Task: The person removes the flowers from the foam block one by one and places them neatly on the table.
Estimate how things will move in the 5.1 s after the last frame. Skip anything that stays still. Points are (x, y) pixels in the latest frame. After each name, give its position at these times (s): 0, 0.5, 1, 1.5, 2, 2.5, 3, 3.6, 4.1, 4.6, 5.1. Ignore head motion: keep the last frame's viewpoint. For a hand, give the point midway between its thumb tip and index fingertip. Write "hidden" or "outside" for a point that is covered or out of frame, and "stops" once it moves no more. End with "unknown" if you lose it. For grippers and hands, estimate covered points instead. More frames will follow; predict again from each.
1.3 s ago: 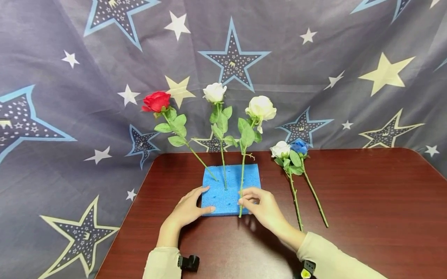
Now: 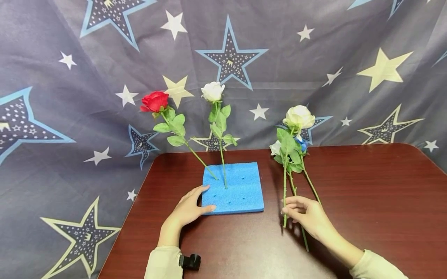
cream-yellow rose: (288, 150) (303, 152) (318, 157) (326, 160) (335, 167) (328, 171) (324, 171) stops
right hand: (278, 205) (295, 208) (314, 211) (328, 215) (338, 220) (338, 220) (339, 219) (336, 209) (316, 198) (295, 196) (273, 196)

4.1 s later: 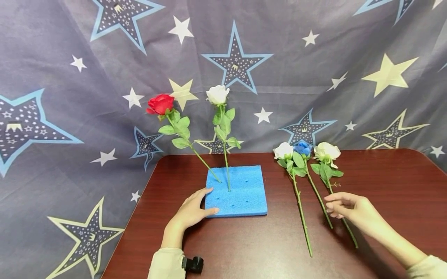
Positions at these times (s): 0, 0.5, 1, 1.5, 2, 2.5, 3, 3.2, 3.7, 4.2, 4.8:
right hand: (320, 202) (300, 199) (277, 199) (255, 197) (242, 191) (231, 187) (228, 181) (227, 178) stops

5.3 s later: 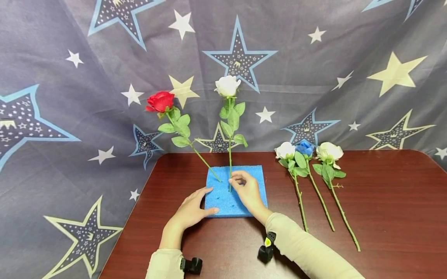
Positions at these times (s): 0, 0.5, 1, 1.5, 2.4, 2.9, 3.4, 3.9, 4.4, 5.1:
white rose: (230, 130) (230, 130) (233, 134) (237, 138) (249, 151) (258, 159) (265, 163) (274, 168) (283, 171) (306, 174)
right hand: (226, 177) (227, 179) (233, 184) (241, 190) (261, 203) (273, 211) (286, 215) (301, 220) (313, 222) (339, 226)

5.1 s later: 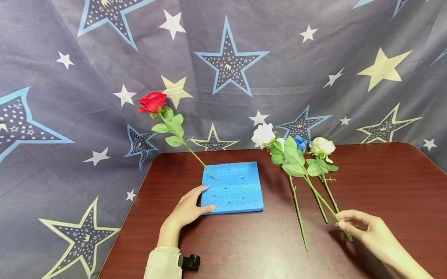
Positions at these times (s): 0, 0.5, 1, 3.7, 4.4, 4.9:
white rose: (299, 170) (319, 172) (343, 170) (364, 177) (369, 180) (369, 180)
right hand: (331, 219) (351, 224) (371, 224) (384, 225) (380, 223) (367, 217)

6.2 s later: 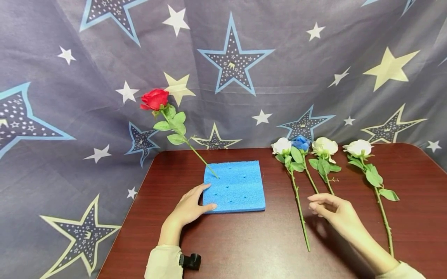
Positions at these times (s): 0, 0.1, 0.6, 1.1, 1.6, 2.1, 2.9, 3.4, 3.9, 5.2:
right hand: (304, 201) (301, 199) (286, 191) (266, 186) (247, 181) (232, 177) (218, 173) (213, 170) (208, 169) (208, 169)

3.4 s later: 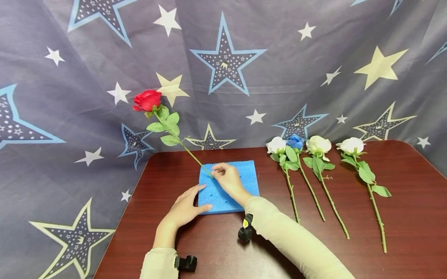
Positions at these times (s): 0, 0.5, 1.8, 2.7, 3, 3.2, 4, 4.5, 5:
red rose: (172, 133) (172, 132) (173, 132) (180, 130) (180, 129) (185, 129) (193, 135) (196, 144) (207, 153)
right hand: (208, 170) (203, 170) (203, 170) (203, 168) (204, 168) (207, 169) (221, 177) (233, 182) (248, 189)

